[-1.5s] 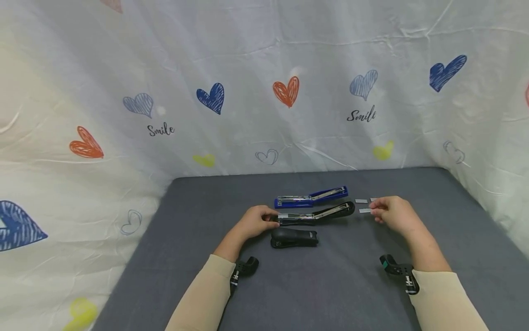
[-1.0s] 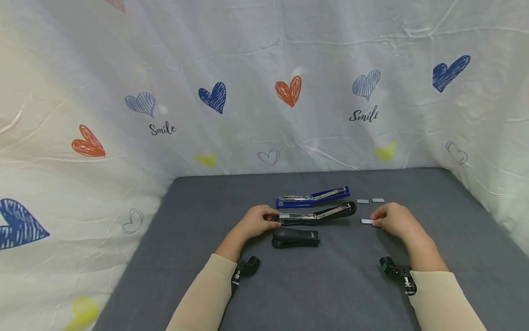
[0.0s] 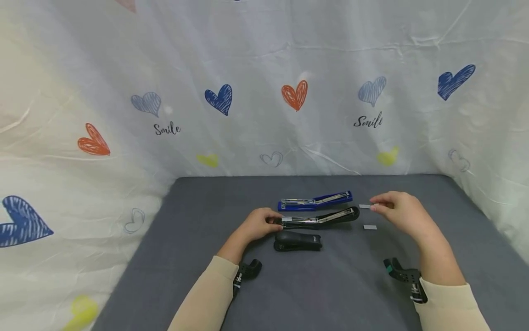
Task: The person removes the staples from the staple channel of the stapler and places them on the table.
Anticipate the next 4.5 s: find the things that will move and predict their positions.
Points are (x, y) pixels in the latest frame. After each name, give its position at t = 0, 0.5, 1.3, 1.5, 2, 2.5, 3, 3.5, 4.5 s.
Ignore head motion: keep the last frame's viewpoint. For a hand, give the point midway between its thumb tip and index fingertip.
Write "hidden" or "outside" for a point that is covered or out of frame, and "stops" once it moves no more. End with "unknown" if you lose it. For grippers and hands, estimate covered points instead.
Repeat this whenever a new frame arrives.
silver staple strip: (287, 219) (287, 219) (287, 219) (287, 219) (286, 218) (286, 216) (288, 214) (310, 206) (366, 200)
right hand: (368, 206) (330, 202) (292, 222) (292, 225) (287, 222) (284, 217) (288, 214) (311, 206) (368, 200)

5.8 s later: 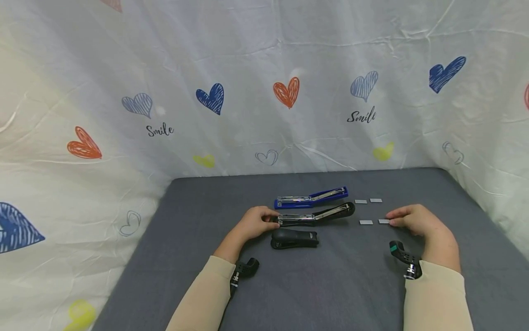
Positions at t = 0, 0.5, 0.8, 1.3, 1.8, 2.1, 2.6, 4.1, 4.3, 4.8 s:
black stapler: (294, 239) (294, 239) (294, 239) (294, 239) (294, 239) (294, 239) (286, 240) (304, 243) (307, 243) (311, 242)
right hand: (388, 220) (378, 203) (362, 195) (324, 204) (288, 229) (281, 237) (280, 239) (304, 224) (315, 223) (341, 227)

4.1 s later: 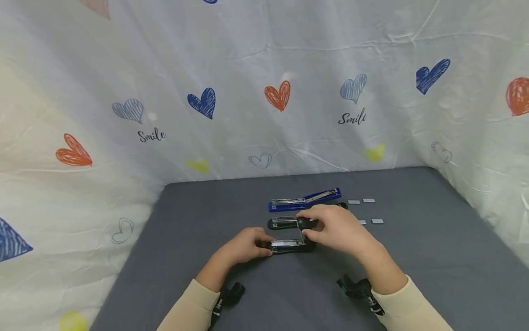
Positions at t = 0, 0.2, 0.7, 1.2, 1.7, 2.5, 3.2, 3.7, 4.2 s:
black stapler: (296, 245) (299, 244) (304, 242) (307, 243) (304, 243) (296, 246) stops
right hand: (298, 226) (309, 224) (334, 228) (344, 238) (338, 228) (307, 225) (295, 248) (292, 244) (286, 239)

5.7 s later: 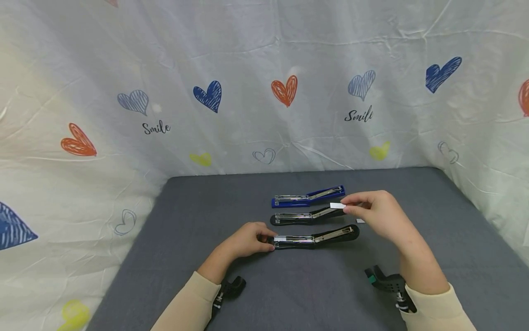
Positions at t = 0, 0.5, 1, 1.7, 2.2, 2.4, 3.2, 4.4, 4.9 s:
silver staple strip: (337, 206) (364, 217) (365, 236) (364, 241) stops
right hand: (341, 207) (367, 220) (369, 238) (367, 242) (369, 218) (366, 206) (328, 209) (287, 244) (284, 242)

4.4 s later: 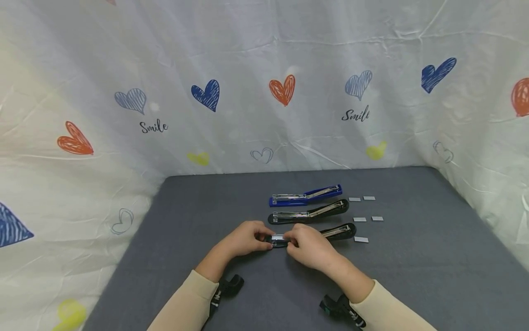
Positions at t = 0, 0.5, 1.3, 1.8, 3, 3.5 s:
silver staple strip: (278, 237) (278, 237) (276, 236) (286, 226) (356, 204) hidden
right hand: (285, 242) (282, 240) (277, 236) (287, 227) (360, 206) unknown

